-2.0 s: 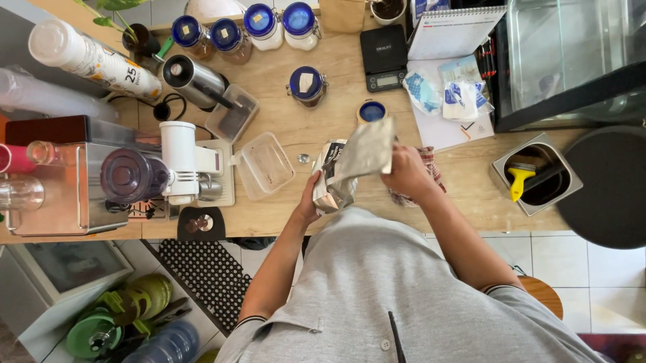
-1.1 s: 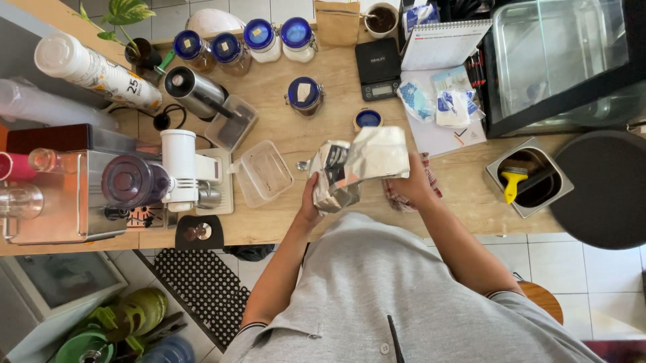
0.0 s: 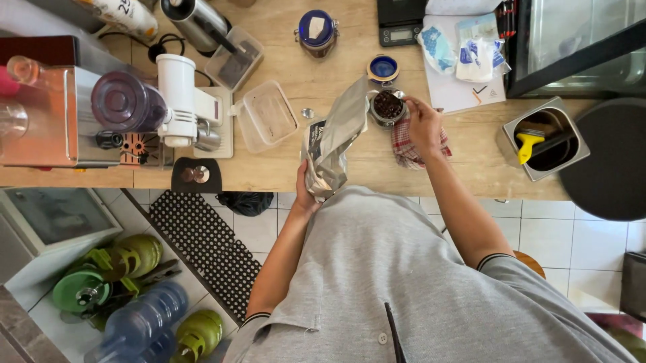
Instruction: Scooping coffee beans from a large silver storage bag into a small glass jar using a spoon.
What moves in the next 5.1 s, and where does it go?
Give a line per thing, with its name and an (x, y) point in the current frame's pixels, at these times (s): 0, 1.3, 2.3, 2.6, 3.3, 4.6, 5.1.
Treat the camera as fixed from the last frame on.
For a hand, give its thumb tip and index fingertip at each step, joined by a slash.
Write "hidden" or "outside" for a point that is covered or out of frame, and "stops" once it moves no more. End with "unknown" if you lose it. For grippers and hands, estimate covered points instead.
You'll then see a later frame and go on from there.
silver foil coffee bag: (334, 141) (337, 146) (329, 164) (328, 178) (333, 152) (344, 127) (377, 131)
metal measuring scoop: (400, 96) (398, 110) hidden hidden (377, 166) (390, 115) (468, 96)
left hand: (299, 156)/(323, 151) (303, 157)/(322, 156) (314, 148)/(331, 156) (303, 154)/(323, 162) (292, 139)/(314, 156) (318, 135)/(338, 145) (351, 134)/(368, 142)
right hand: (407, 101)/(401, 97) (444, 123)/(425, 118) (323, 179)/(333, 179) (335, 193)/(336, 189) (394, 167)/(383, 164) (394, 132)/(387, 125) (500, 124)/(481, 111)

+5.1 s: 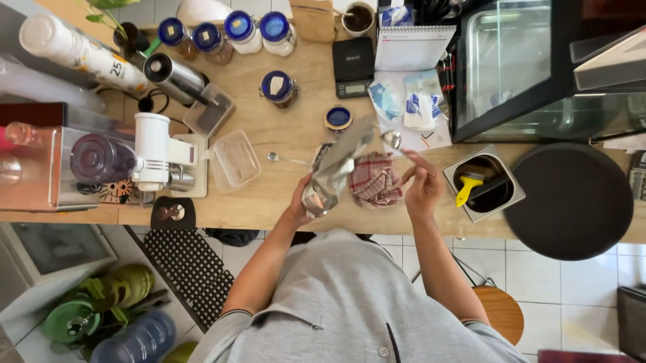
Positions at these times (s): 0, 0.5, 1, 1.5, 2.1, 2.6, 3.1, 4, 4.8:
silver foil coffee bag: (336, 169) (359, 189) (325, 200) (295, 198) (301, 178) (277, 146) (280, 145) (286, 149) (286, 151)
metal measuring scoop: (396, 142) hidden hidden hidden hidden (357, 147) (349, 137) (339, 139) (348, 145)
left hand: (309, 173)/(329, 179) (329, 173)/(345, 180) (302, 181)/(318, 188) (272, 183)/(292, 189) (256, 164)/(279, 170) (242, 145)/(268, 150) (246, 147)/(268, 152) (252, 147)/(277, 156) (252, 147)/(278, 158)
right hand: (424, 168)/(410, 155) (365, 202)/(375, 192) (330, 209)/(331, 210) (292, 215)/(293, 209) (330, 173)/(325, 181) (385, 159)/(376, 152) (350, 150)/(348, 143) (341, 157)/(338, 150) (351, 148)/(351, 146)

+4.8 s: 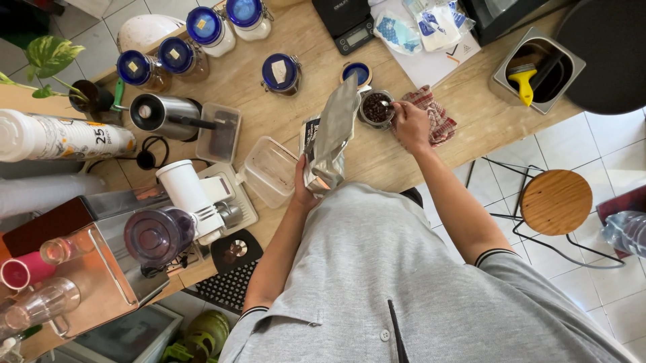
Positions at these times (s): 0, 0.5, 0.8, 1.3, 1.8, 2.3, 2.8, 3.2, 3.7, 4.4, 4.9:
silver foil coffee bag: (330, 139) (325, 135) (327, 135) (346, 150) (343, 156) (361, 136) (342, 133) (322, 131) (327, 129) stops
metal measuring scoop: (388, 104) (392, 93) (398, 88) hidden hidden hidden (403, 104) (408, 90) (388, 93) (372, 102) (387, 100)
left hand: (298, 151)/(324, 150) (297, 150)/(322, 149) (299, 149)/(325, 149) (311, 147)/(332, 146) (312, 144)/(327, 143) (308, 144)/(326, 143) (300, 144)/(319, 142) (290, 147)/(312, 143) stops
right hand: (393, 105)/(390, 104) (402, 106)/(396, 101) (425, 101)/(412, 95) (368, 158)/(364, 145) (358, 162)/(357, 160) (393, 128)/(393, 133) (437, 92)/(426, 98) (439, 83)/(426, 84) (392, 103)/(388, 99) (386, 110)/(377, 109) (397, 115)/(386, 109)

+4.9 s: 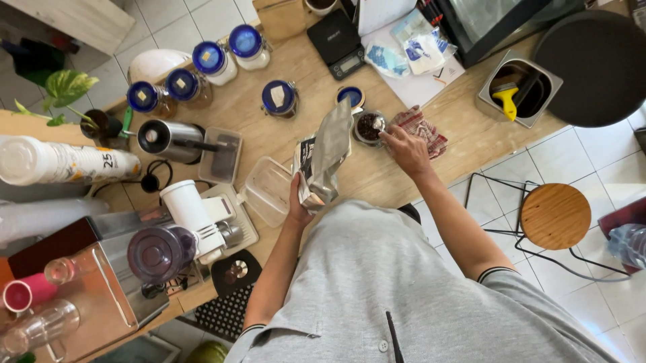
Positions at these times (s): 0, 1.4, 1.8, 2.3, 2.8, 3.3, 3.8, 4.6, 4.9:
silver foil coffee bag: (324, 153) (342, 163) (336, 175) (352, 160) (326, 150) (316, 149) (321, 153) (345, 171) (351, 172)
metal measuring scoop: (380, 125) (382, 140) (383, 135) (384, 129) (385, 123) (383, 115) (388, 109) hidden hidden
left hand: (293, 172)/(313, 166) (305, 169)/(325, 169) (308, 170)/(324, 167) (303, 167)/(322, 163) (293, 166)/(314, 161) (290, 167)/(310, 160) (297, 170)/(319, 167) (319, 167)/(338, 169) (317, 169)/(332, 167)
right hand: (390, 139)/(379, 134) (364, 170)/(373, 170) (338, 193)/(339, 181) (369, 170)/(376, 152) (427, 109)/(410, 112) (393, 118)/(385, 116) (408, 119)/(395, 117) (351, 182)/(358, 179) (363, 180)/(362, 180)

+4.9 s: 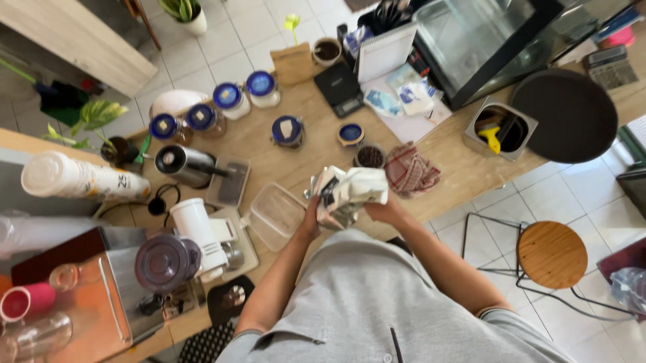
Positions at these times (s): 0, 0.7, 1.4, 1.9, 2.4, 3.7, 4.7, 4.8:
silver foil coffee bag: (348, 194) (329, 172) (322, 166) (328, 171) (337, 199) (348, 193) stops
metal measuring scoop: hidden (380, 144) (377, 130) (374, 132) hidden (391, 176) (392, 170) (390, 170)
left hand: (316, 189)/(330, 189) (297, 190)/(318, 188) (293, 178)/(316, 176) (299, 179)/(321, 181) (321, 188)/(337, 198) (342, 198)/(340, 195) (333, 199)/(331, 197) (334, 200)/(332, 199)
right hand: (359, 198)/(359, 198) (413, 130)/(400, 133) (382, 143)/(376, 139) (375, 140)/(370, 141) (354, 172)/(354, 152) (355, 194)/(358, 190) (347, 194)/(351, 192) (345, 192)/(348, 193)

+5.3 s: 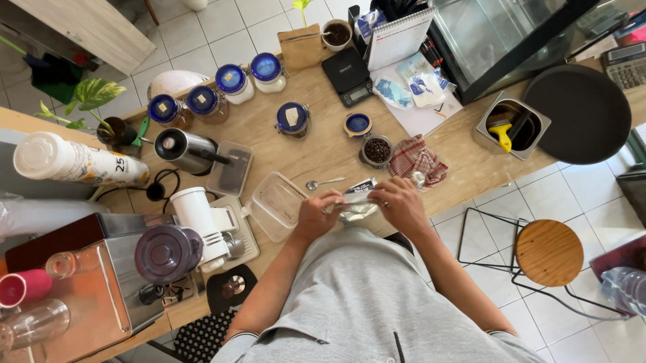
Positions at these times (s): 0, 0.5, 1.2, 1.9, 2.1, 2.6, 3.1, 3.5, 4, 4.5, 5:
silver foil coffee bag: (356, 201) (370, 198) (337, 153) (303, 153) stops
metal measuring scoop: (417, 179) (426, 179) (400, 183) (378, 204) (381, 201) (404, 203) (392, 211) (394, 193) (445, 121) (448, 99) (444, 106)
left hand: (346, 203)/(345, 206) (361, 202)/(356, 199) (323, 149)/(321, 147) (291, 161)/(276, 156) (289, 196)/(296, 192) (367, 217)/(357, 216) (385, 220)/(381, 219) (381, 198)/(378, 194) (389, 148)/(399, 138) (370, 119)/(364, 128) (361, 133)/(350, 133)
right hand: (372, 198)/(371, 196) (383, 196)/(383, 193) (389, 178)/(385, 185) (369, 205)/(369, 207) (373, 197)/(366, 199) (381, 209)/(379, 210) (397, 190)/(383, 205) (405, 184)/(403, 187) (459, 128)/(457, 124) (459, 118)/(459, 104) (426, 171)/(416, 151)

